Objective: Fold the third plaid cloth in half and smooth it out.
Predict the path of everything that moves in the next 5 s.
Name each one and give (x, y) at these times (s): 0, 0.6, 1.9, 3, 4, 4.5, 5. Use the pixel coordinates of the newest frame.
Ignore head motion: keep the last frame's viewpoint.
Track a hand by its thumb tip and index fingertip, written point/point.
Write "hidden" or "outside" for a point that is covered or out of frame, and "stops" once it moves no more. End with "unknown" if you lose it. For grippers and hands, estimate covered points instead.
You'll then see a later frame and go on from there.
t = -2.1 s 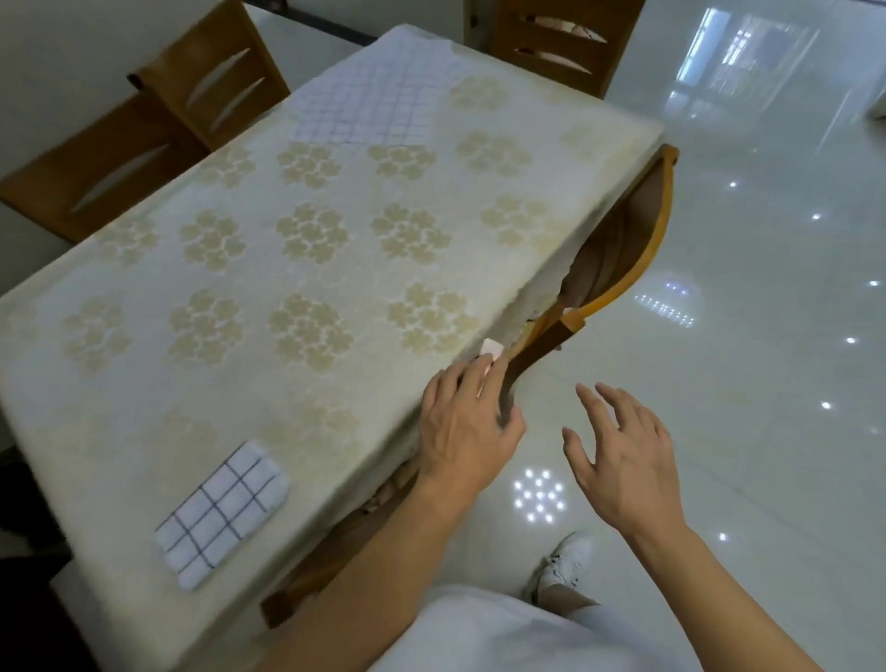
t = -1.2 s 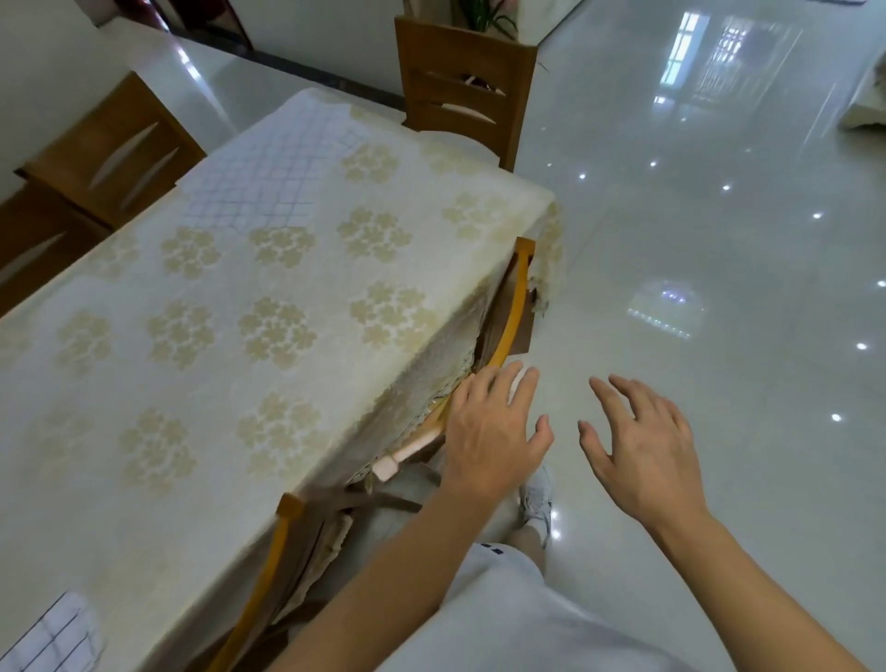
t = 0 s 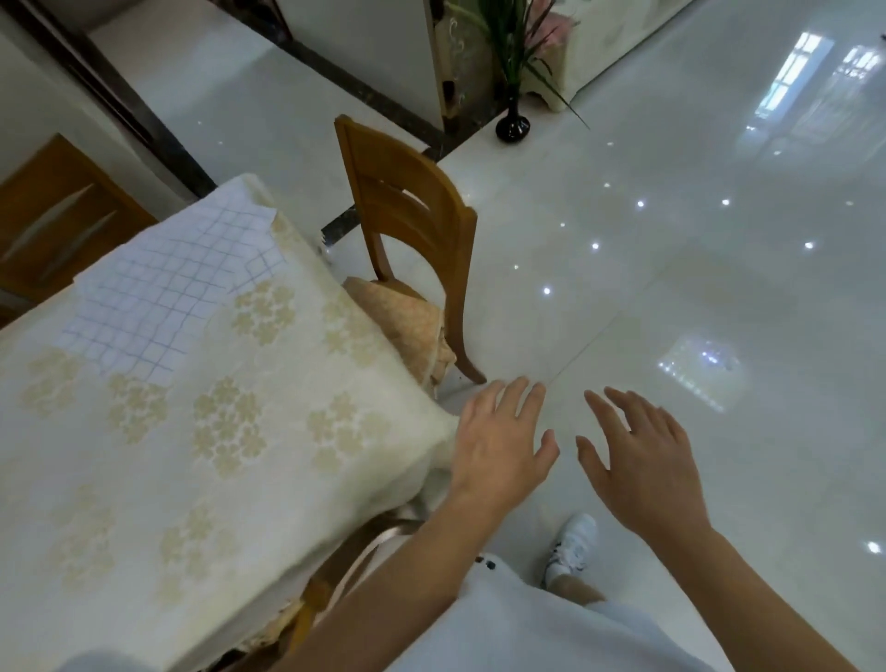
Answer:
left hand: (549, 431)/(534, 388) (600, 264)/(573, 240) (456, 57)/(435, 59) (307, 59)/(291, 80) (194, 163)/(184, 180) (205, 186)/(188, 194) (233, 205)/(219, 218)
right hand: (586, 441)/(600, 404) (629, 264)/(630, 241) (475, 49)/(466, 39) (325, 71)/(305, 65) (185, 156)/(168, 170) (158, 184)/(158, 204) (215, 205)/(200, 222)

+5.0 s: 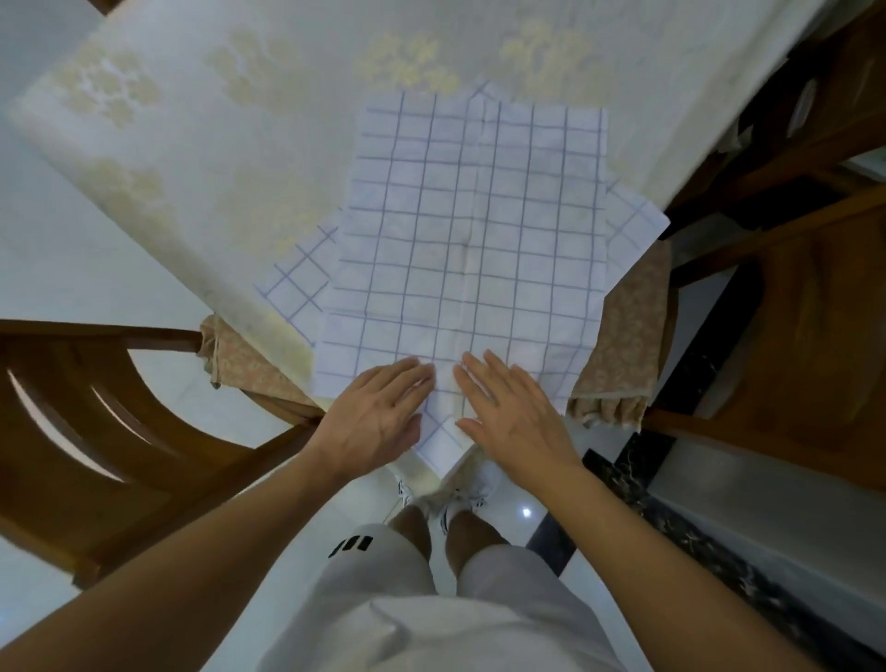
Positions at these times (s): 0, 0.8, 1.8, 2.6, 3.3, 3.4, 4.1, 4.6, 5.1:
white plaid cloth with black grid lines: (468, 249) (469, 251) (452, 272) (444, 298) (466, 276) (470, 275) (458, 241) (462, 238) (463, 233)
left hand: (415, 415)/(425, 378) (394, 394)/(411, 369) (298, 478)/(329, 395) (322, 306)/(333, 293) (378, 155)/(385, 149) (379, 163)/(387, 145) (403, 296)/(411, 231) (416, 296)/(427, 244) (405, 287)/(420, 239)
right hand: (466, 418)/(467, 367) (485, 407)/(477, 366) (497, 443)/(473, 399) (534, 352)/(514, 306) (531, 183)/(528, 178) (533, 176)/(531, 168) (472, 303)/(481, 245) (449, 309)/(467, 251) (480, 293)/(476, 247)

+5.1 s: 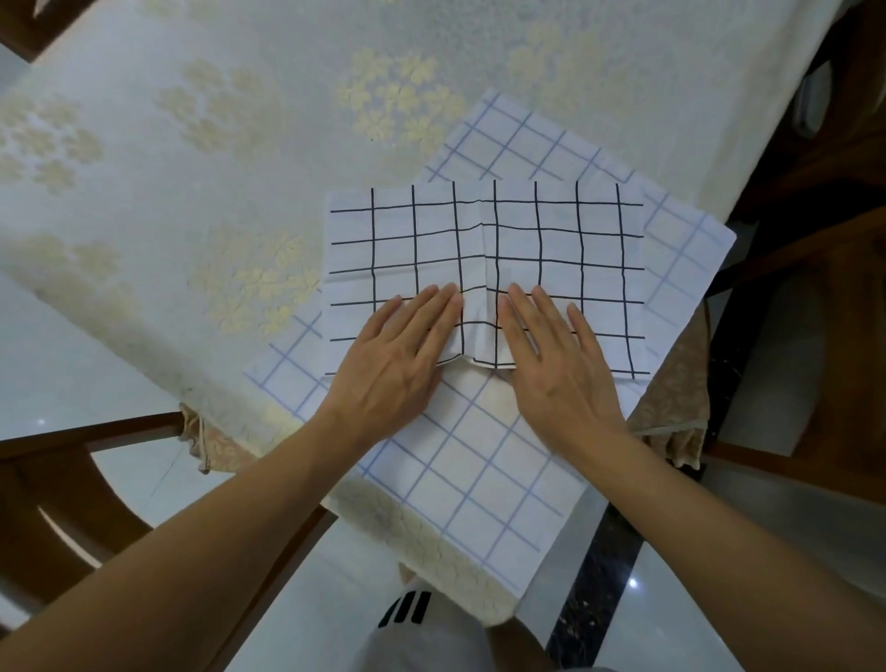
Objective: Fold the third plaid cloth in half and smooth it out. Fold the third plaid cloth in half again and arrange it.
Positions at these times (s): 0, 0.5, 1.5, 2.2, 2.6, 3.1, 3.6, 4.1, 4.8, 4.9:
white plaid cloth with black grid lines: (485, 274) (485, 292) (477, 284) (481, 300) (482, 299) (508, 300) (502, 280) (511, 286) (505, 271) (485, 272)
left hand: (433, 355)/(447, 296) (429, 392)/(425, 315) (462, 295)/(441, 235) (414, 333)/(379, 264) (577, 284)/(614, 240) (626, 261)/(657, 261) (638, 264)/(645, 259) (635, 261)/(650, 261) (597, 193)/(625, 211) (542, 193)/(596, 209)
right hand: (527, 352)/(516, 298) (526, 390)/(544, 324) (475, 290)/(491, 235) (582, 337)/(625, 281) (630, 328)/(662, 289) (646, 320)/(667, 297) (632, 297)/(659, 298) (635, 299)/(648, 295) (642, 273)/(623, 256) (591, 301)/(581, 280)

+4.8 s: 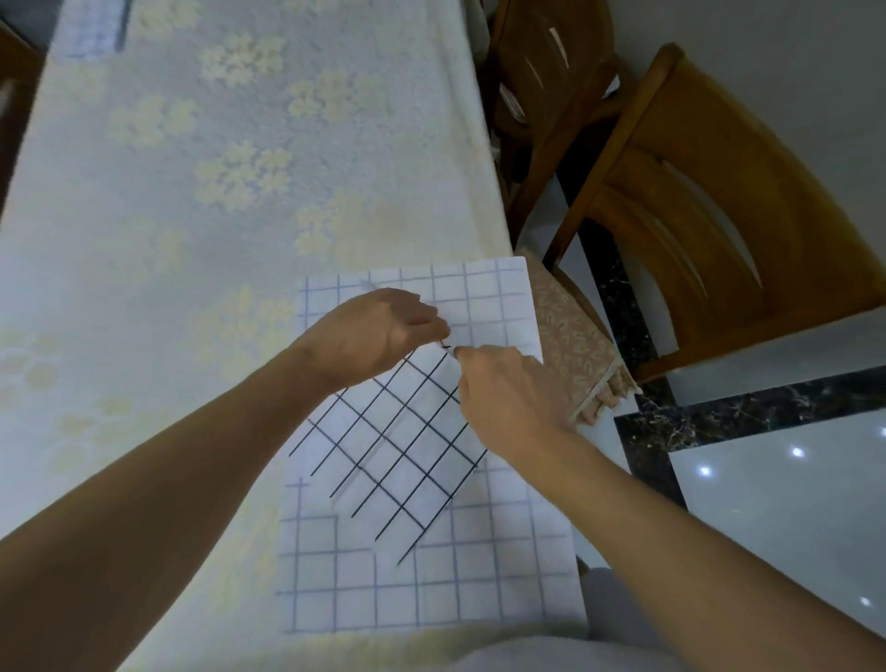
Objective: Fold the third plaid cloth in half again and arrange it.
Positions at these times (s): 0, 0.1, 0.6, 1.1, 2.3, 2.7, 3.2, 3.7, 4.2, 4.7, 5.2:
white plaid cloth with black grid lines: (395, 423) (383, 436) (385, 449) (355, 459) (364, 464) (373, 463) stops
left hand: (413, 328)/(439, 326) (380, 354)/(419, 344) (309, 457)/(340, 428) (296, 486)/(322, 456) (380, 464)/(353, 420) (381, 464)/(355, 419) (381, 466)/(355, 418) (349, 425)/(317, 393) (367, 457)/(319, 428) (385, 491)/(333, 464) (368, 488)/(321, 455)
right hand: (475, 364)/(460, 353) (459, 406)/(445, 392) (388, 530)/(374, 468) (325, 545)/(342, 488) (437, 507)/(405, 454) (446, 466)/(439, 409) (479, 466)/(467, 405) (345, 415)/(339, 367) (379, 439)/(371, 379) (423, 471)/(415, 398) (428, 440)/(408, 392)

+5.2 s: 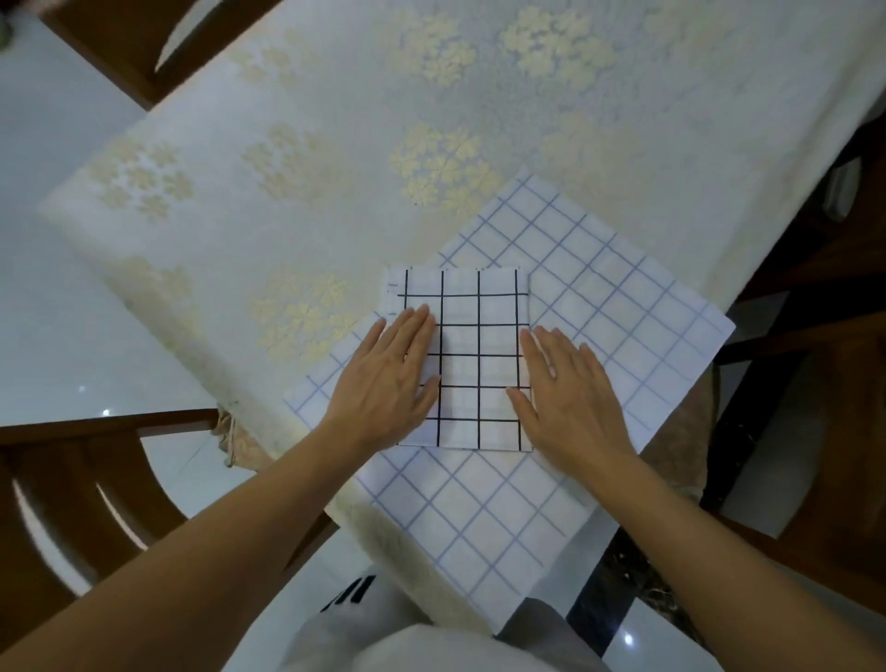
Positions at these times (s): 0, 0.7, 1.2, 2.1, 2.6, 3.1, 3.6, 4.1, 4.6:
white plaid cloth with black grid lines: (457, 358) (458, 354) (456, 352) (460, 329) (458, 355) (457, 369) (464, 369) stops
left hand: (438, 373)/(427, 316) (440, 286)/(445, 266) (455, 279)/(457, 259) (436, 276)/(449, 265) (429, 378)/(450, 353) (434, 422)/(442, 407) (470, 363)/(462, 313) (469, 371)/(460, 315) (438, 376)/(417, 321)
right hand: (514, 385)/(532, 336) (493, 284)/(497, 268) (461, 280)/(477, 271) (489, 252)/(487, 266) (506, 373)/(494, 349) (498, 424)/(493, 397) (480, 364)/(488, 316) (488, 361)/(505, 314) (494, 373)/(525, 317)

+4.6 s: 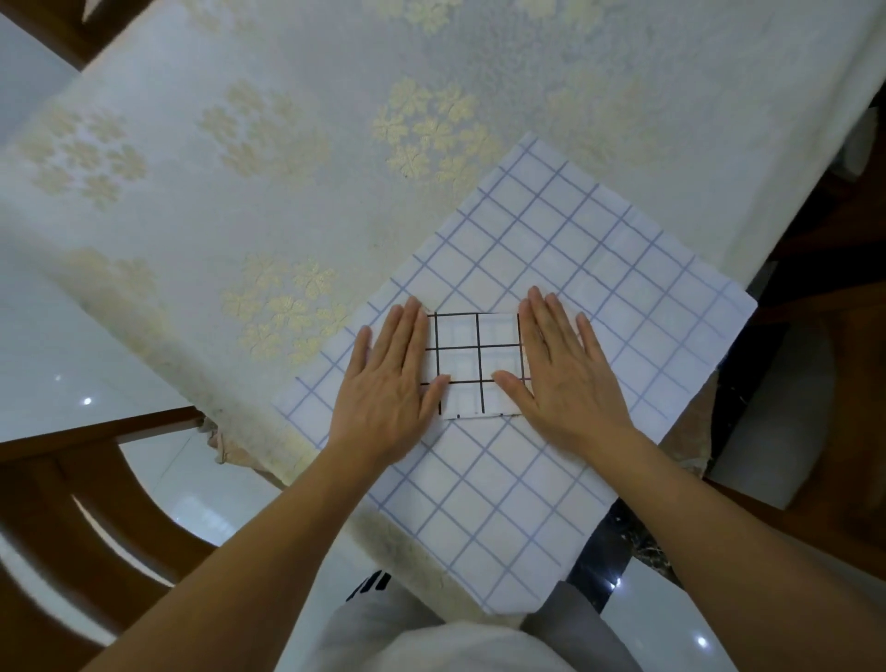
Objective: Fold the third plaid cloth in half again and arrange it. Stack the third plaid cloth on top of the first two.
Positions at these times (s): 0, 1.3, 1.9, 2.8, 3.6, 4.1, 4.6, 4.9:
white plaid cloth with black grid lines: (471, 364) (474, 361) (506, 361) (507, 481) outside outside outside outside
left hand: (443, 373)/(415, 312) (400, 344)/(395, 362) (413, 315)/(423, 334) (377, 461)/(385, 503) outside outside outside outside
right hand: (503, 366)/(535, 302) (547, 334)/(551, 350) (594, 345)/(582, 342) (613, 423)/(624, 489) outside outside outside outside

